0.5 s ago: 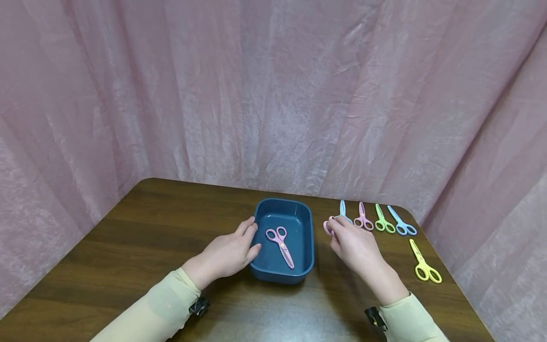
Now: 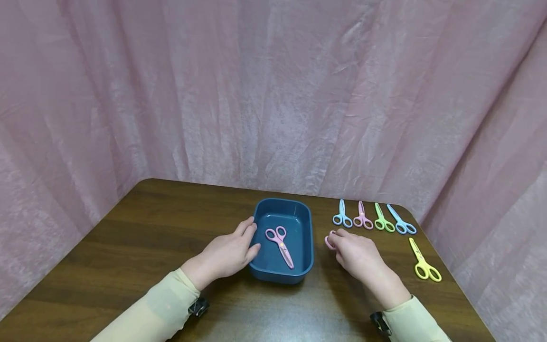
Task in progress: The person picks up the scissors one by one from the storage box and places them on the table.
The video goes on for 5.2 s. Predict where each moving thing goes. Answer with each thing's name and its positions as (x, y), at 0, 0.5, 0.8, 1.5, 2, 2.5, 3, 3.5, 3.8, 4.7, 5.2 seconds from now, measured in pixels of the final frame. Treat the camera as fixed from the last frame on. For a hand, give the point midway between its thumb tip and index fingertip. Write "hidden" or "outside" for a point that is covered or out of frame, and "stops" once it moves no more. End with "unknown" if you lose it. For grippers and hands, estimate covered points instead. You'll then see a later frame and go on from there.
pink scissors: (330, 240) (328, 250) (326, 253) (326, 255) (325, 262) (331, 263) (347, 251) (349, 261) stops
right hand: (335, 249) (332, 253) (333, 256) (320, 252) (317, 258) (324, 265) (330, 273) (345, 278) (345, 278) (340, 284) (343, 283)

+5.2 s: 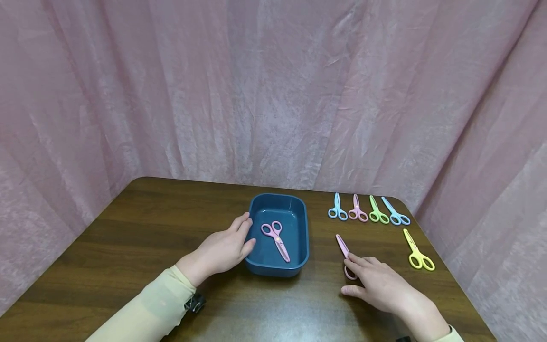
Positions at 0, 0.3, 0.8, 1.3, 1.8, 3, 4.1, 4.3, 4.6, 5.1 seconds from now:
pink scissors: (347, 255) (353, 253) (365, 249) (376, 247) (384, 246) (390, 243) (389, 243) (387, 240) (390, 245) (390, 245)
right hand: (338, 274) (343, 272) (354, 266) (363, 262) (370, 259) (377, 257) (377, 256) (375, 251) (370, 247) (346, 237)

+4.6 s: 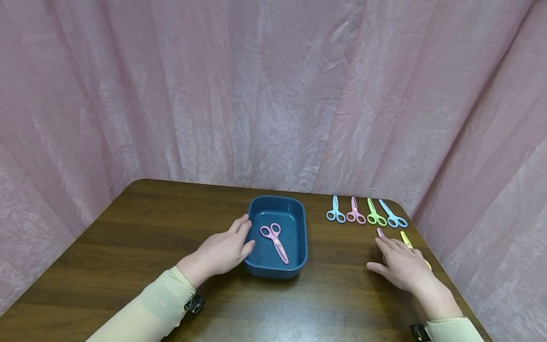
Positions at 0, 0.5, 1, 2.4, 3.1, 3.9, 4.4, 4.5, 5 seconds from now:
right hand: (368, 249) (345, 239) (318, 228) (267, 240) stops

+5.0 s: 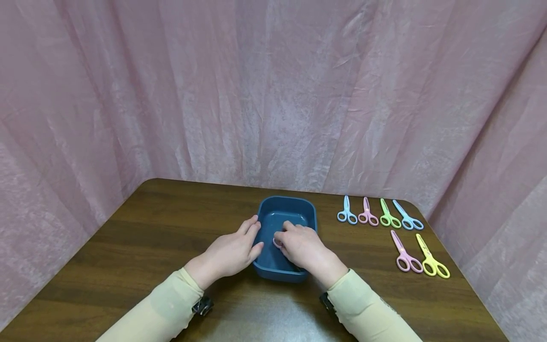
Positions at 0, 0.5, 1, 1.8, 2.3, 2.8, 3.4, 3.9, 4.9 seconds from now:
pink scissors: (277, 242) (276, 237) (275, 231) (286, 218) (303, 219) (316, 222) (330, 235) (330, 246) (329, 259)
right hand: (275, 244) (273, 238) (271, 232) (283, 221) (300, 221) (313, 223) (328, 237) (330, 249) (325, 259)

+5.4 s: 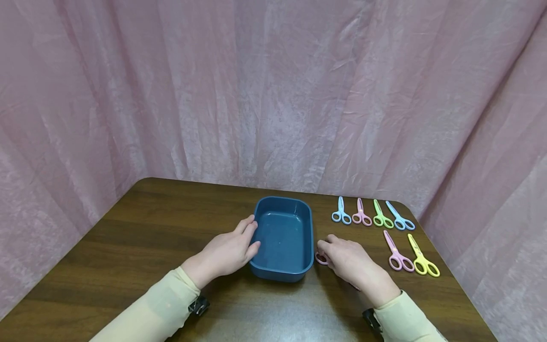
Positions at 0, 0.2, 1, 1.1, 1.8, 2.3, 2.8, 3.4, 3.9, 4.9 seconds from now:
pink scissors: (323, 258) (324, 260) (327, 264) (328, 265) (331, 270) (330, 272) (338, 263) (348, 261) (358, 254) hidden
right hand: (322, 258) (322, 256) (320, 259) (321, 258) (329, 263) (326, 267) (324, 282) (337, 281) (343, 272) unknown

